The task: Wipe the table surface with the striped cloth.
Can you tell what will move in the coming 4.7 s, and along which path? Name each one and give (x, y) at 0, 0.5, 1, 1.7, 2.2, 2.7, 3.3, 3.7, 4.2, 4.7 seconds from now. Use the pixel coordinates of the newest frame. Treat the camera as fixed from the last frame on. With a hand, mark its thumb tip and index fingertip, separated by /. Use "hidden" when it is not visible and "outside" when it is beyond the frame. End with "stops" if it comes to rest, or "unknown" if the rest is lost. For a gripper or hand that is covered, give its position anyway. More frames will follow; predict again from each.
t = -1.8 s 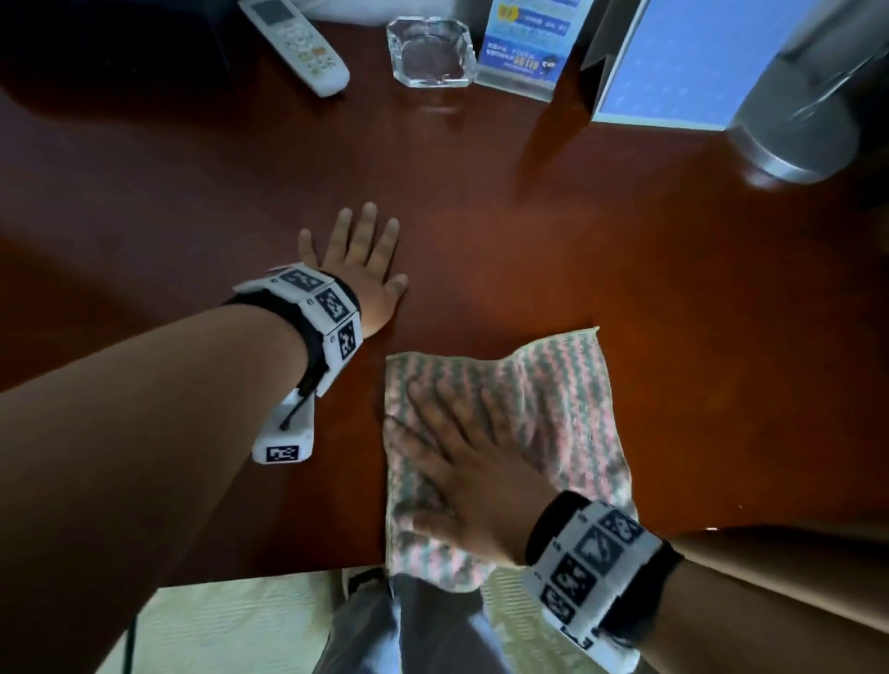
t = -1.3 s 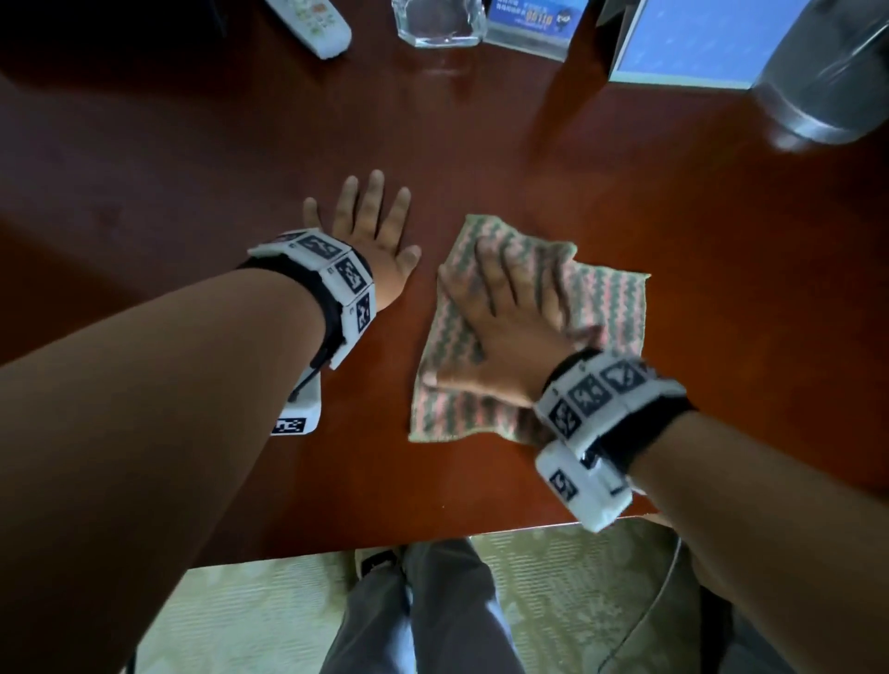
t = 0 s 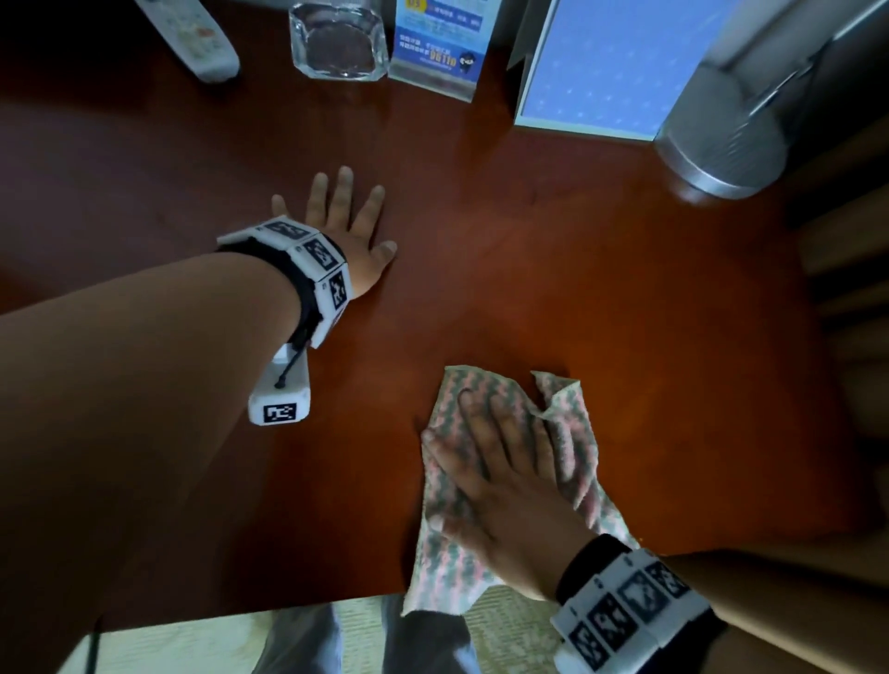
pink and green striped cloth: (511, 486) (491, 327) (474, 369) (593, 242) (507, 245) (553, 272) (544, 337) (615, 260) (558, 411) (590, 368)
left hand: (393, 237)/(377, 185) (393, 236)/(376, 187) (391, 239)/(376, 187) (391, 239)/(375, 186) (388, 243)/(376, 187) (392, 242)/(375, 190) (393, 243)/(376, 191) (393, 241)/(375, 190) (395, 242)/(376, 189) (447, 279)/(445, 219)
right hand: (428, 512)/(425, 430) (417, 300)/(421, 233) (398, 389)/(395, 305) (530, 196)/(558, 152) (425, 227)/(428, 166) (467, 267)/(485, 202) (474, 343)/(479, 269) (537, 227)/(565, 178) (463, 437)/(463, 352) (502, 377)/(527, 298)

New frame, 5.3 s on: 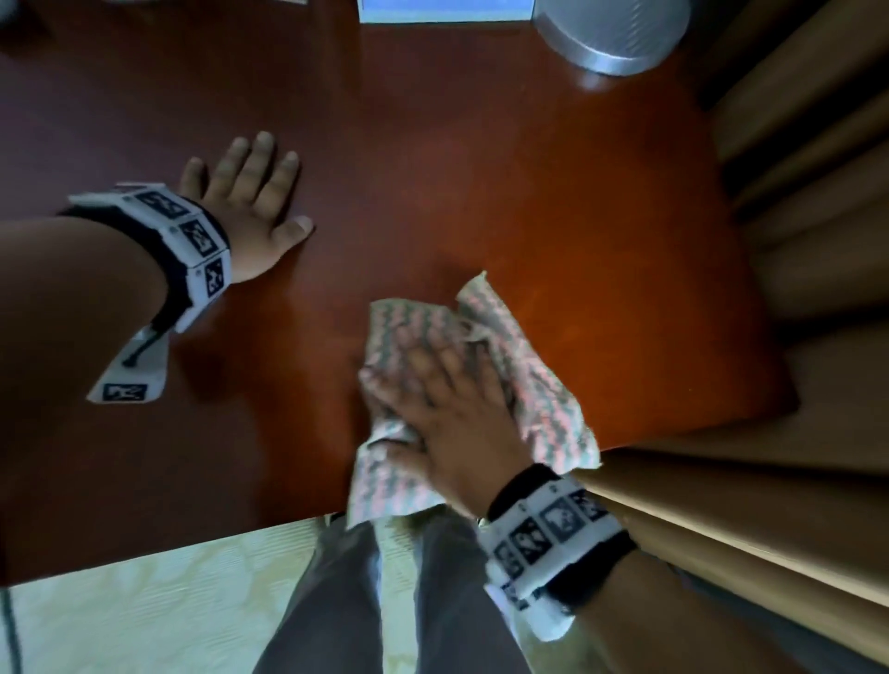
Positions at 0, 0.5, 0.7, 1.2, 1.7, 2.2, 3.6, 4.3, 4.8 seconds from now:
pink and green striped cloth: (465, 406) (429, 416) (406, 418) (504, 381) (507, 303) (499, 160) (510, 204) (551, 207) (552, 235)
left hand: (308, 213)/(291, 154) (308, 215)/(291, 151) (309, 211)/(293, 148) (323, 147)/(309, 103) (376, 155)/(346, 98) (371, 153)/(347, 93) (381, 162)/(339, 93) (372, 160)/(346, 97) (374, 157)/(347, 98)
right hand: (384, 438)/(380, 368) (288, 453)/(298, 378) (277, 467)/(281, 387) (409, 389)/(434, 297) (409, 299)/(426, 217) (405, 128)/(422, 65) (407, 207)/(408, 134) (466, 195)/(476, 115) (484, 245)/(493, 176)

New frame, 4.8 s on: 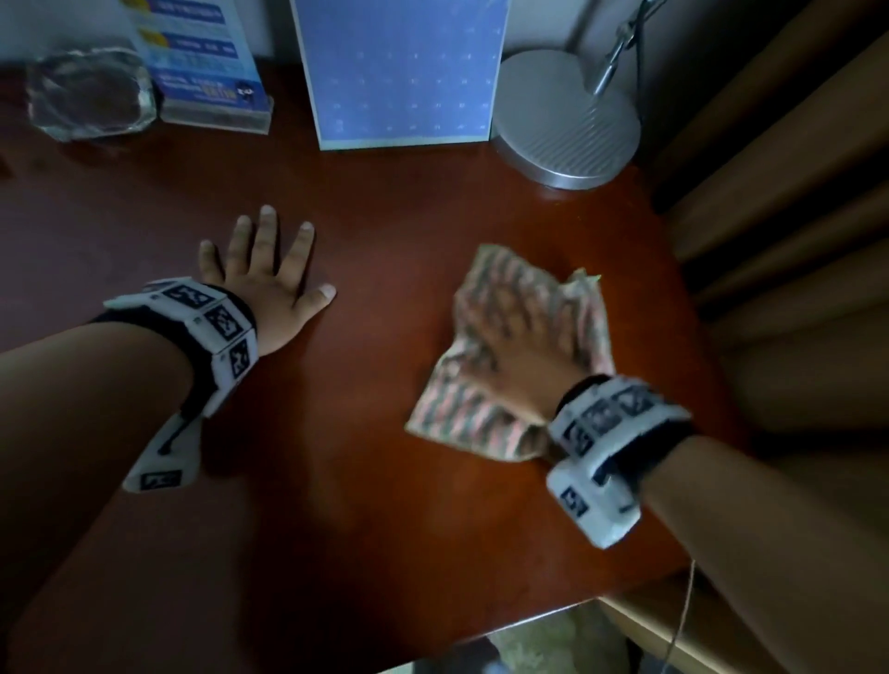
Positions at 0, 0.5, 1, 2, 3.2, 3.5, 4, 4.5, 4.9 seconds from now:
pink and green striped cloth: (517, 356) (515, 379) (503, 535) (535, 449) (509, 254) (580, 268) (620, 263) (572, 377) (653, 379)
left hand: (332, 281)/(306, 222) (338, 279)/(307, 222) (381, 282)/(356, 227) (383, 284)/(358, 228) (380, 282)/(357, 227) (381, 282)/(358, 226) (381, 283)/(358, 228) (387, 283)/(359, 228) (407, 344)/(391, 283)
right hand: (447, 367)/(455, 295) (423, 392)/(449, 305) (401, 573)/(399, 480) (431, 463)/(443, 369) (432, 232)/(453, 168) (508, 261)/(528, 199) (564, 239)/(613, 193) (488, 380)/(506, 307) (593, 355)/(640, 307)

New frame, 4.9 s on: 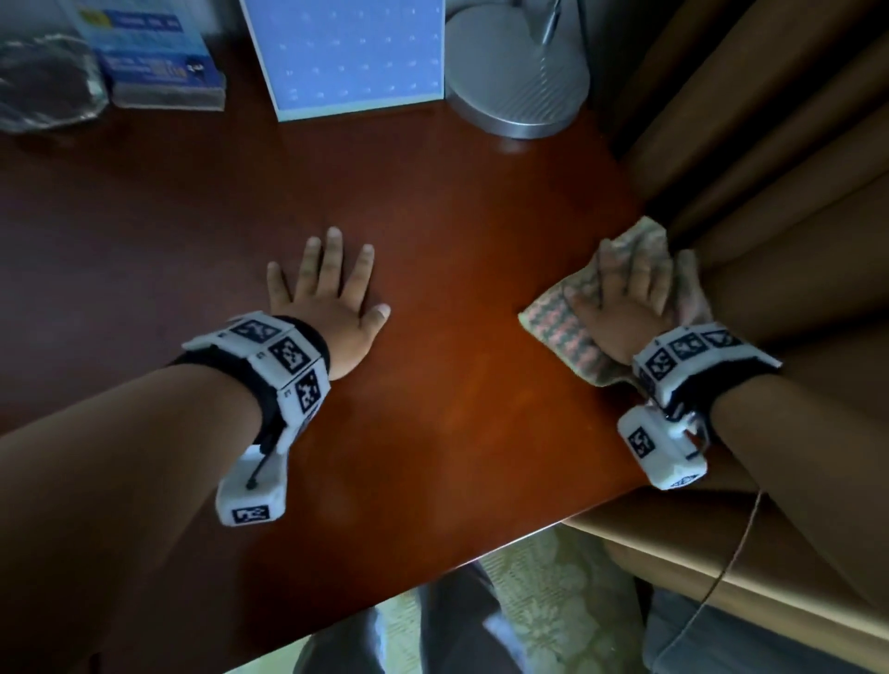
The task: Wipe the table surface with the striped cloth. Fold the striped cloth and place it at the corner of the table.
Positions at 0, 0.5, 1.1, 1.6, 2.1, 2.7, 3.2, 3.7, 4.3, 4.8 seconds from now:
pink and green striped cloth: (622, 308) (472, 413) (598, 367) (614, 429) (501, 461) (707, 427) (666, 472) (693, 517) hidden hidden
left hand: (385, 297)/(363, 242) (386, 297)/(368, 244) (385, 296)/(367, 247) (387, 295)/(367, 244) (384, 297)/(365, 242) (385, 297)/(367, 245) (382, 315)/(377, 261) unknown
right hand: (565, 293)/(604, 242) (358, 440)/(394, 339) (529, 380)/(538, 308) (530, 440)/(573, 357) (405, 513)/(389, 430) (661, 411)/(661, 376) (685, 473)/(685, 440) unknown

